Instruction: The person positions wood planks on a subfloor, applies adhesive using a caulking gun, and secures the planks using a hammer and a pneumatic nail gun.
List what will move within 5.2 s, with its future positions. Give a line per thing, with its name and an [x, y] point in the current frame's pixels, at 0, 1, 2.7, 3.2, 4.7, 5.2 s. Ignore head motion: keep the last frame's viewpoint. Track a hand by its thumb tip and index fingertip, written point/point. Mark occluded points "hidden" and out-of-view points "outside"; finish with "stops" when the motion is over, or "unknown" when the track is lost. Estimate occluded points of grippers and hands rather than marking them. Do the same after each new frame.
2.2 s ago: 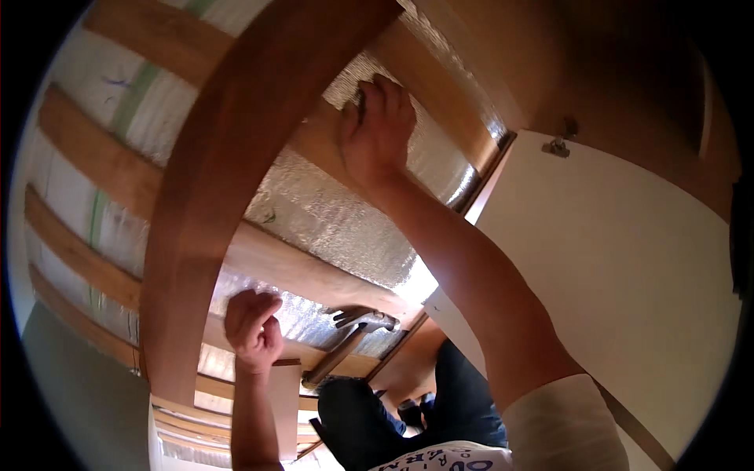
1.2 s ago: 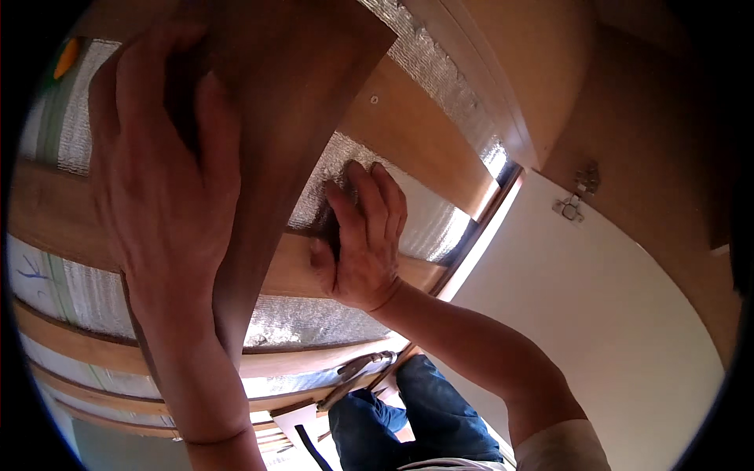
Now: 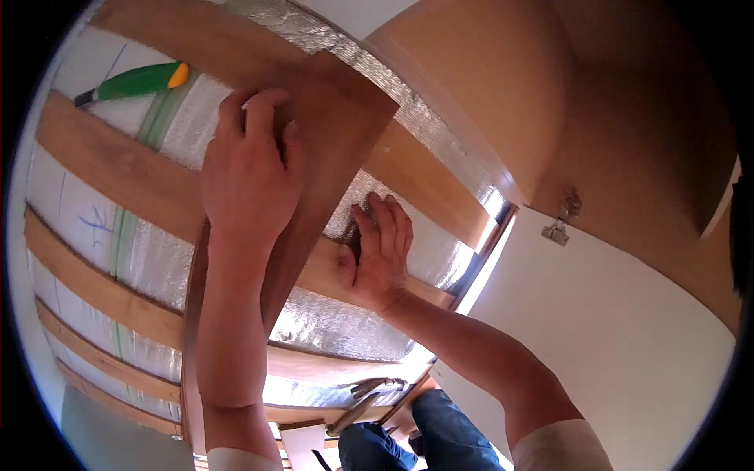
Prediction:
long dark brown floor plank: [271, 283] [176, 372] outside stops
white cabinet door: [595, 330] [595, 330] [577, 309] [569, 215] stops
left hand: [287, 124]/[280, 96] [227, 285]/[180, 248] [259, 403]/[247, 396] [296, 448]/[289, 440] [385, 468]/[381, 463] [346, 464]/[339, 460]
right hand: [343, 247]/[357, 208] [343, 232]/[355, 198] [491, 418]/[504, 404] [461, 439]/[461, 429] [486, 416]/[483, 412] [486, 416]/[484, 414]

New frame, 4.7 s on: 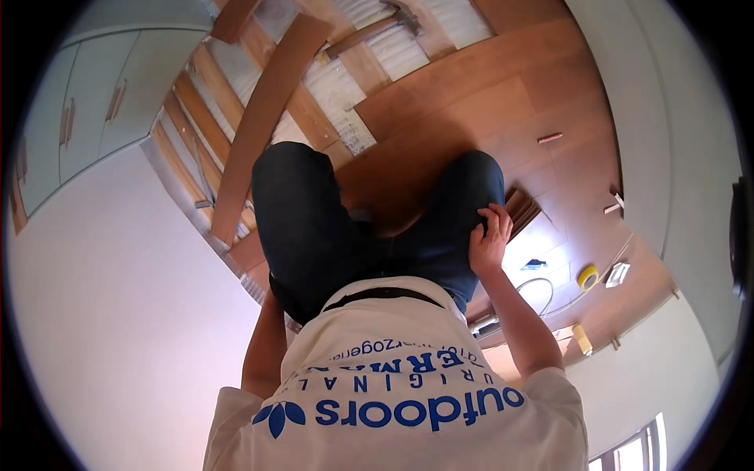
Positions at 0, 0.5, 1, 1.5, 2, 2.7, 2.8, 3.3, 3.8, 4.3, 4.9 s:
short brown plank offcut: [518, 12] [518, 12] [518, 12] [518, 4] outside outside stops
wide brown floor plank: [524, 224] [524, 224] [524, 224] [524, 224] [524, 224] [524, 224] [524, 224] [525, 237] [505, 222] [473, 297] [445, 278]
left hand: [301, 261]/[304, 255] [276, 187]/[275, 183] [468, 15]/[470, 5] outside [473, 4]/outside [374, 118]/[363, 96] [371, 113]/[360, 93] [357, 103]/[362, 82] [366, 104]/[367, 87] [376, 81]/[377, 73] [410, 70]/[416, 79]
right hand: [483, 228]/[483, 212] [482, 229]/[482, 216] [515, 80]/[540, 79] [516, 84]/[541, 80] [517, 84]/[542, 80] [509, 89]/[520, 83] [520, 125]/[531, 118] [525, 177]/[525, 174] [519, 171]/[522, 165] [526, 268]/[533, 266] [441, 348]/[440, 357]

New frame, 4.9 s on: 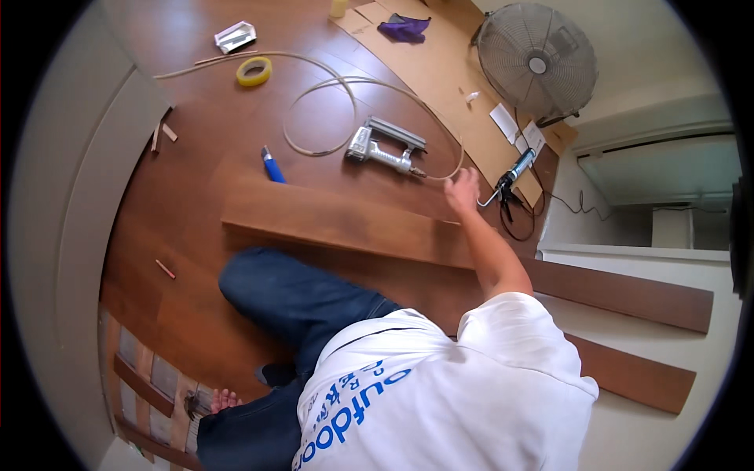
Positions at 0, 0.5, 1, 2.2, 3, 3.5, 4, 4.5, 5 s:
caulking gun with blue tube: [514, 177] [507, 164] [502, 173] hidden [127, 350] [128, 360] [133, 373] [153, 382] [177, 404]
claw hammer: [194, 406] [194, 406] [194, 406] [194, 406] [209, 422] [206, 420] [225, 448] stops
medium-length brown floor plank: [171, 347] [171, 347] [171, 347] [171, 347] [171, 347] [171, 347] [177, 352] [181, 361] [179, 370]
long brown floor plank: [234, 454] [234, 454] [234, 454] [234, 454] [234, 454] [309, 450] [332, 444] stops
left hand: [210, 400]/[213, 388] [203, 388]/[205, 382] [232, 433]/[233, 428] [246, 410]/[250, 407] [236, 407]/[229, 420] [230, 417]/[229, 425] [253, 386]/[250, 393] [249, 397]/[252, 404] [247, 409]/[257, 398]
right hand: [449, 179]/[463, 169] [501, 195]/[514, 185] [483, 188]/[483, 190] [435, 121]/[427, 116] [150, 340]/[134, 294] [142, 396]/[129, 351] [154, 387]/[140, 341] [206, 389]/[177, 339] [208, 383]/[185, 348]

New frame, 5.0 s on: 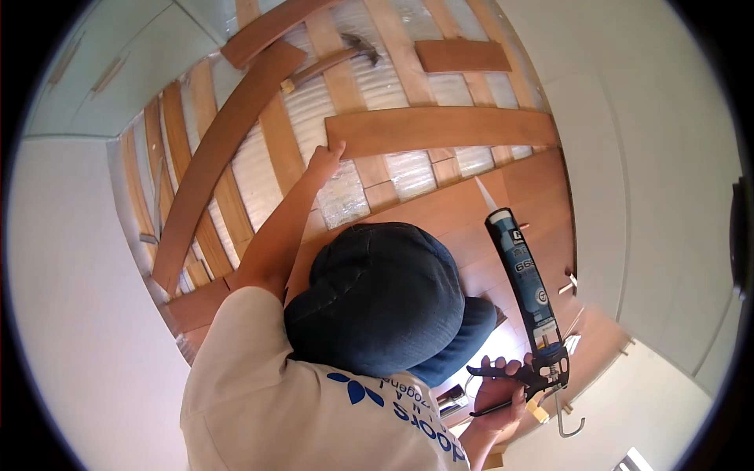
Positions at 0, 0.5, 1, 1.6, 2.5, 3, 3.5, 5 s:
caulking gun with blue tube: [528, 288] [476, 262] [428, 245] [446, 247] [388, 226] [391, 211] [392, 208] [523, 198]
medium-length brown floor plank: [442, 127] [407, 139] [388, 152] [381, 148] [390, 138] [394, 136] [396, 136] [373, 139]
left hand: [343, 141]/[335, 153] [284, 163]/[287, 176] [281, 186]/[285, 191] [286, 187]/[291, 192] [281, 157]/[288, 162] [278, 157]/[290, 152] [278, 156]/[290, 152] [238, 174]/[246, 171]
right hand: [524, 392]/[532, 354] [499, 376]/[502, 332] [477, 361]/[473, 311] [481, 362]/[483, 315] [440, 328]/[434, 284] [442, 303]/[437, 279] [446, 302]/[446, 280] [561, 269]/[544, 242]

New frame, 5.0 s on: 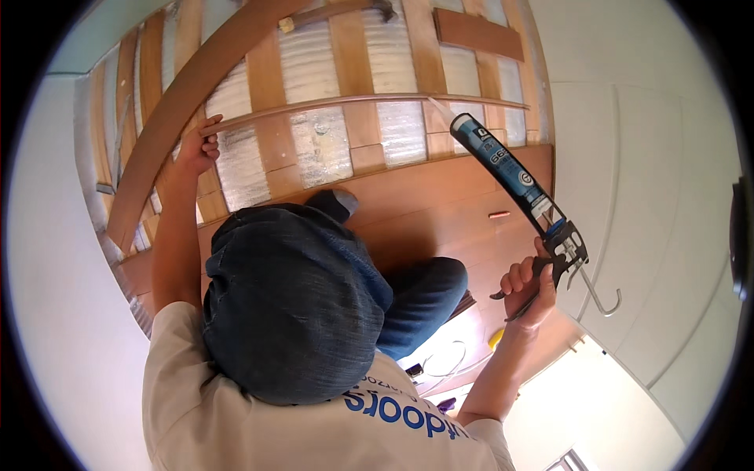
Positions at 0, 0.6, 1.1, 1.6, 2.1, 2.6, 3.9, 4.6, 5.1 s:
caulking gun with blue tube: [524, 188] [565, 180] [576, 177] [583, 174] [585, 175] [579, 182] [507, 58] [397, 10] [398, 6]
medium-length brown floor plank: [371, 98] [375, 99] [372, 98] [372, 97] [374, 96] [375, 96] [365, 122] [370, 141] [410, 122]
left hand: [211, 120]/[221, 117] [205, 120]/[215, 118] [202, 119]/[212, 118] [202, 118]/[214, 117] [203, 118]/[214, 118] [206, 117]/[215, 117] [213, 137]/[220, 131] [222, 153]/[215, 130] [352, 153]/[377, 118]
right hand: [553, 267]/[538, 237] [587, 247]/[573, 224] [597, 236]/[584, 215] [602, 228]/[590, 209] [600, 227]/[590, 209] [588, 233]/[579, 213] [482, 117]/[505, 83] [388, 65]/[395, 42] [493, 223]/[506, 220]

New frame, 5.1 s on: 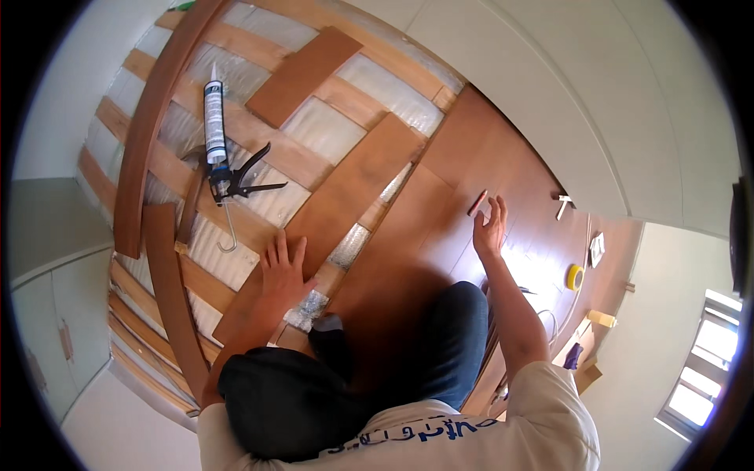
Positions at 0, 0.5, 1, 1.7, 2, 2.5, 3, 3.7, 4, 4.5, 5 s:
medium-length brown floor plank: [330, 212] [342, 197] [367, 176] [374, 152] [359, 167] [357, 184] [363, 193] [364, 200] [370, 202] [357, 212] [363, 200]
left hand: [314, 281]/[303, 240] [318, 272]/[306, 224] [346, 247]/[334, 201] [370, 189]/[355, 149] [340, 187]/[323, 159] [353, 186]/[337, 158] [358, 190]/[342, 160] [361, 190]/[346, 161] [368, 193]/[353, 163] [317, 275]/[303, 242] [315, 284]/[300, 247]
right hand: [480, 213]/[490, 198] [492, 208]/[506, 203] [492, 206]/[506, 202] [491, 206]/[506, 201] [494, 206]/[508, 201] [495, 206]/[508, 201] [496, 206]/[510, 201] [494, 204]/[508, 199] [503, 203]/[513, 199] [504, 196]/[514, 191] [499, 198]/[509, 194]

